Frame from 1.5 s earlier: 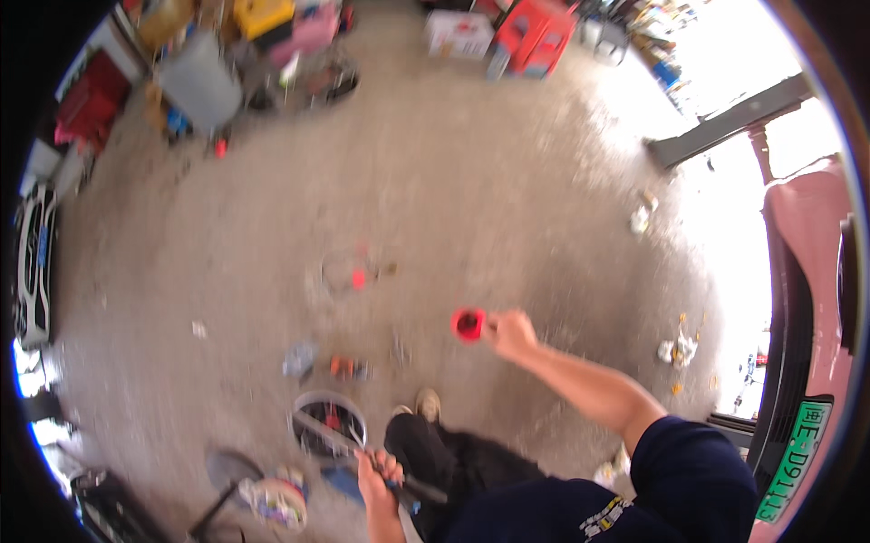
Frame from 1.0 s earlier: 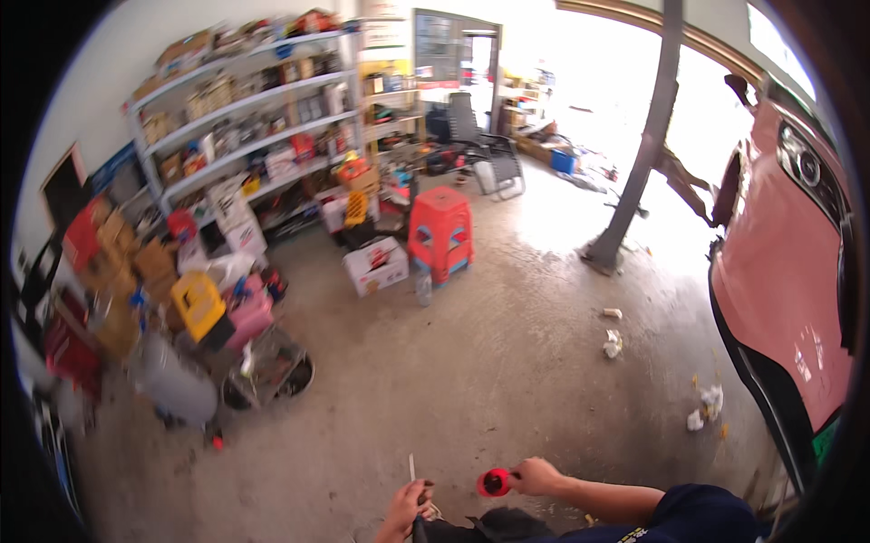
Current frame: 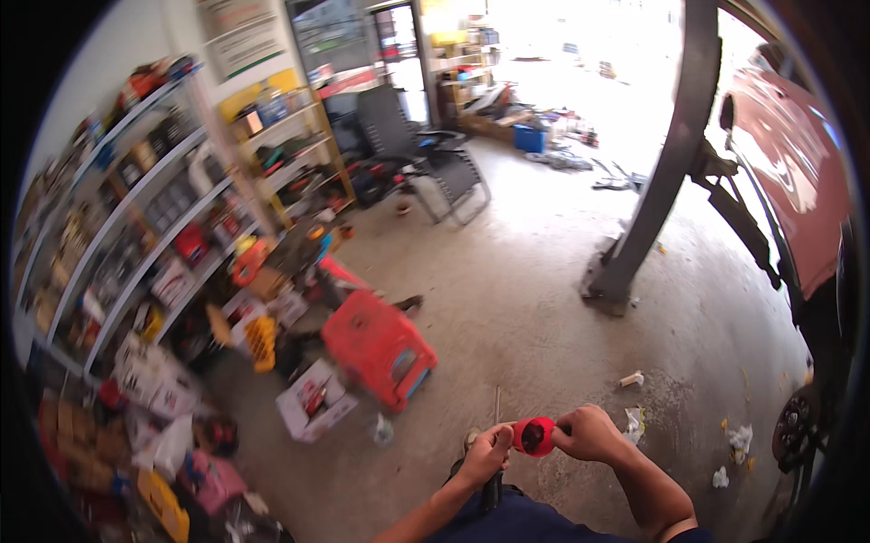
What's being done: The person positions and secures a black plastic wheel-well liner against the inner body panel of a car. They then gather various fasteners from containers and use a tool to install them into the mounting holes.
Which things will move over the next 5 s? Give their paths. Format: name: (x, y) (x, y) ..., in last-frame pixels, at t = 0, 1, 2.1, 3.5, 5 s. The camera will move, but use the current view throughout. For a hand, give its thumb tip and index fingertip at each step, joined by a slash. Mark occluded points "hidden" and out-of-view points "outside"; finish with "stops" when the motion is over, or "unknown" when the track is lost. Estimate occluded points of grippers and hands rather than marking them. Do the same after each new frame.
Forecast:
red plastic cup of fasteners: (534, 436) (545, 137) (608, 103) (691, 123) (702, 136)
long screwdriver with black and blue handle: (495, 441) (530, 134) (601, 100) (686, 121) (699, 133)
socket nut driver with black handle: (498, 464) (531, 140) (600, 101) (685, 121) (696, 132)
left hand: (509, 427)/(522, 427) (539, 130)/(541, 140) (605, 97)/(607, 107) (688, 120)/(691, 125) (703, 133)/(701, 137)
right hand: (553, 431)/(561, 433) (560, 131)/(560, 129) (609, 101)/(610, 99) (694, 118)/(695, 116) (704, 134)/(704, 135)

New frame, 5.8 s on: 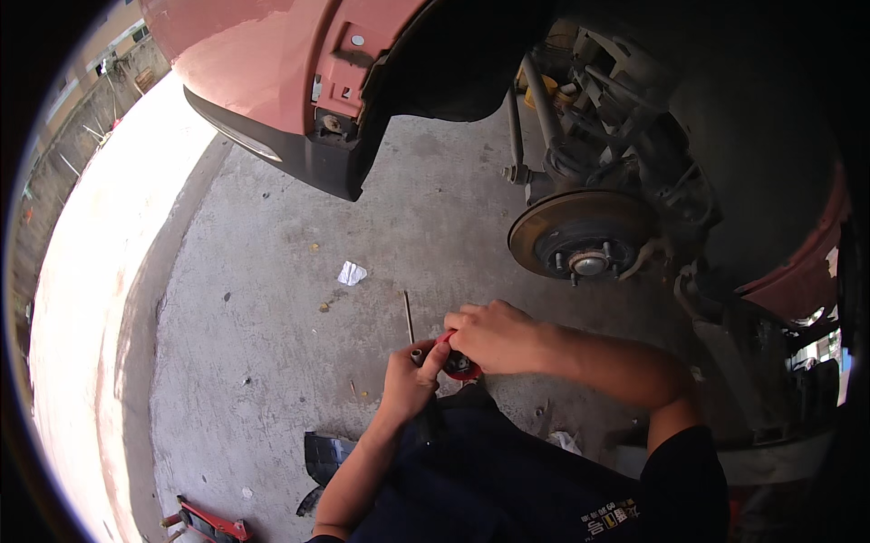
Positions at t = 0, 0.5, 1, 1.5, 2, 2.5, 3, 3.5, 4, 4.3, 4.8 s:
red plastic cup of fasteners: (459, 357) (458, 358) (463, 343) (430, 331) (325, 359) (310, 411) (320, 434) (326, 402) (293, 381) (305, 375) (351, 359)
long screwdriver with black and blue handle: (416, 364) (416, 363) (422, 354) (401, 343) (320, 389) (333, 441) (339, 439) (324, 414) (304, 409) (303, 413) (334, 375)
socket nut driver with black handle: (424, 380) (424, 384) (430, 379) (414, 381) (349, 409) (338, 434) (343, 434) (333, 409) (317, 409) (323, 424) hidden
small black fastener: hidden hidden (501, 309) (570, 81) (455, 287) (421, 344) (408, 366) (410, 378) (435, 341) (466, 291) (593, 67)
left hand: (448, 344)/(442, 349) (450, 348)/(444, 350) (443, 335)/(448, 342) (406, 322)/(418, 344) (306, 364)/(325, 377) (299, 421)/(317, 424) (315, 439)/(327, 441) (315, 409)/(329, 407) (282, 394)/(303, 396) (288, 384)/(305, 402) (324, 365)/(346, 383)
right hand: (478, 355)/(470, 342) (478, 359)/(471, 348) (513, 316)/(511, 300) (580, 79)/(575, 81) (445, 310)/(443, 315) (486, 349)/(487, 348) (414, 370)/(414, 357) (408, 374)/(412, 377) (390, 371)/(395, 378) (420, 367)/(422, 375) (593, 79)/(600, 65)

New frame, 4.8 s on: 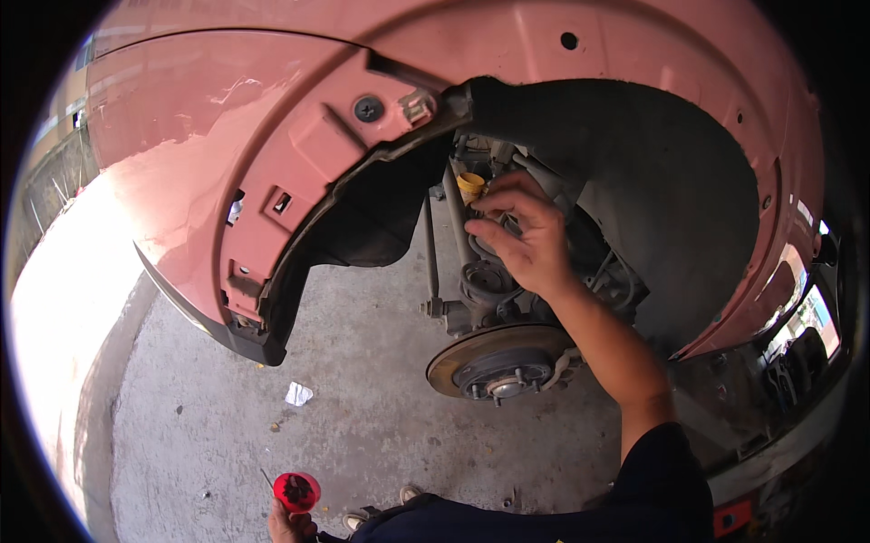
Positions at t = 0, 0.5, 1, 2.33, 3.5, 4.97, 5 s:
red plastic cup of fasteners: (296, 491) (294, 500) (299, 492) (312, 459) (299, 451) (261, 482) (262, 481)
long screwdriver with black and blue handle: (283, 505) (270, 500) (279, 499) (293, 469) (307, 493) (273, 514) (275, 513)
left hand: (273, 496)/(295, 512) (274, 511)/(294, 512) (277, 502)/(297, 504) (302, 460)/(319, 470) (276, 455)/(300, 453) (246, 482)/(260, 484) (247, 481)/(262, 483)
right hand: (475, 226)/(480, 209) (436, 112)/(439, 99) (435, 112)/(444, 104) (392, 338)/(398, 342) (446, 473)/(449, 453) (467, 167)/(452, 146) (464, 167)/(446, 148)

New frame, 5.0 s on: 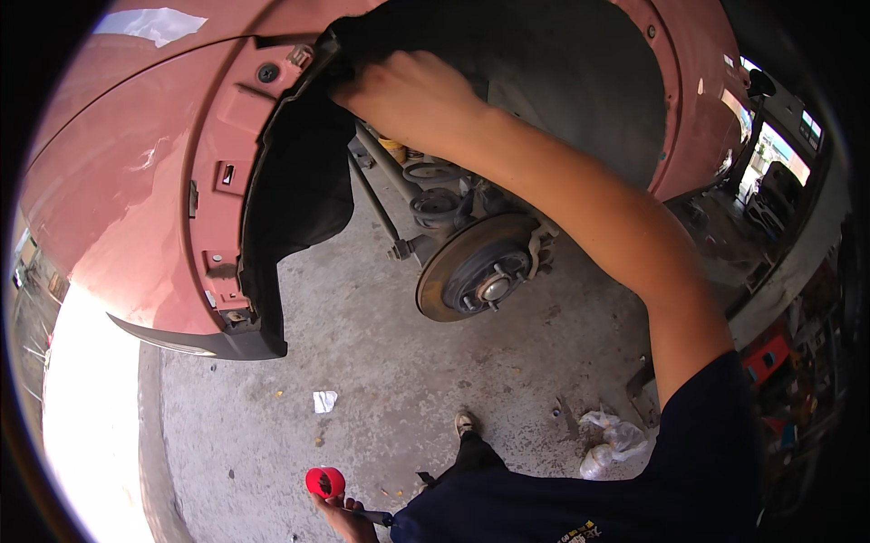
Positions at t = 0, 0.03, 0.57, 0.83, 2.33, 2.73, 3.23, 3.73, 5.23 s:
red plastic cup of fasteners: (325, 483) (326, 482) (351, 476) (350, 483) (352, 484) (344, 486) (339, 482) (339, 479) (374, 437)
long screwdriver with black and blue handle: (351, 509) (351, 508) (377, 508) (379, 512) (384, 517) (374, 515) (367, 512) hidden (370, 468)
left hand: (312, 491)/(326, 486) (313, 489)/(327, 484) (334, 487)/(355, 482) (342, 495)/(354, 488) (336, 497)/(356, 489) (328, 497)/(348, 490) (334, 493)/(342, 486) (334, 490)/(342, 483) (360, 448)/(381, 446)
right hand: (371, 103)/(352, 93) (369, 104)/(348, 97) (336, 102)/(360, 73) (338, 87)/(368, 77) (321, 78)/(323, 88) (368, 65)/(345, 71) (351, 71)/(330, 79) (369, 74)/(350, 83) (387, 94)/(401, 92)

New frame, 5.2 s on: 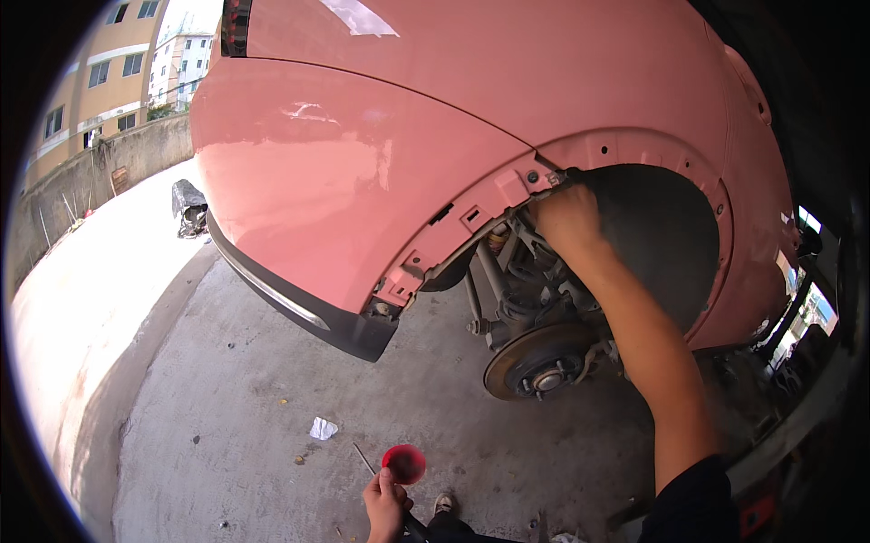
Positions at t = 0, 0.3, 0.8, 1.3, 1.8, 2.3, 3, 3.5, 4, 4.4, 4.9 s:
red plastic cup of fasteners: (402, 464) (402, 466) (406, 466) (404, 466) (401, 458) (397, 455) (436, 411) (434, 432) (437, 443) (444, 445) (436, 444)
long screwdriver with black and blue handle: (385, 489) (381, 486) (381, 479) (369, 466) (363, 458) (359, 455) (421, 441) (420, 460) (425, 474) stops
left hand: (386, 468)/(403, 474) (383, 469)/(397, 484) (388, 470)/(401, 485) (386, 469)/(400, 488) (385, 467)/(399, 477) (381, 465)/(395, 476) (414, 413)/(428, 421) (415, 436)/(428, 443) (416, 443)/(432, 453) (422, 445)/(436, 452) (416, 444)/(429, 449)
right hand: (539, 207)/(547, 210) (525, 215)/(533, 217) (534, 214)/(537, 217) (530, 219)/(536, 224) (532, 212)/(539, 210) (527, 220)/(535, 221) (512, 215)/(517, 212) (517, 187)/(522, 190) (524, 183)/(523, 190) (524, 181)/(516, 191) (533, 172)/(525, 192)

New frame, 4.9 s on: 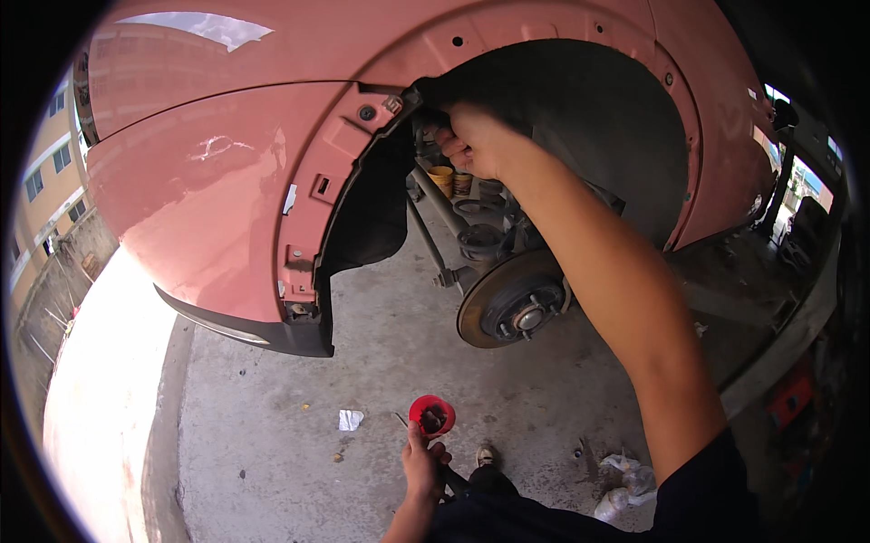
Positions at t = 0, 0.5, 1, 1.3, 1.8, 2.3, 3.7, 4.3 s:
red plastic cup of fasteners: (431, 417) (442, 415) (447, 414) (442, 419) (443, 416) (453, 420) (434, 426) (505, 414)
long screwdriver with black and blue handle: (430, 453) (438, 452) (438, 451) (432, 453) (434, 451) (443, 454) (426, 459) (498, 447)
socket nut driver with black handle: (435, 118) (446, 112) hidden hidden hidden (429, 124) (558, 297) (700, 319)
left hand: (408, 424)/(427, 423) (420, 420)/(439, 422) (425, 419)/(446, 423) (419, 422)/(441, 429) (422, 422)/(439, 424) (431, 426)/(449, 428) (412, 430)/(429, 437) (488, 415)/(494, 420)
right hand: (426, 102)/(422, 127) (445, 103)/(438, 115) (414, 110)/(424, 127) (403, 124)/(411, 119) (415, 122)/(415, 122) (434, 111)/(435, 132) (601, 304)/(579, 306) (704, 332)/(706, 328)

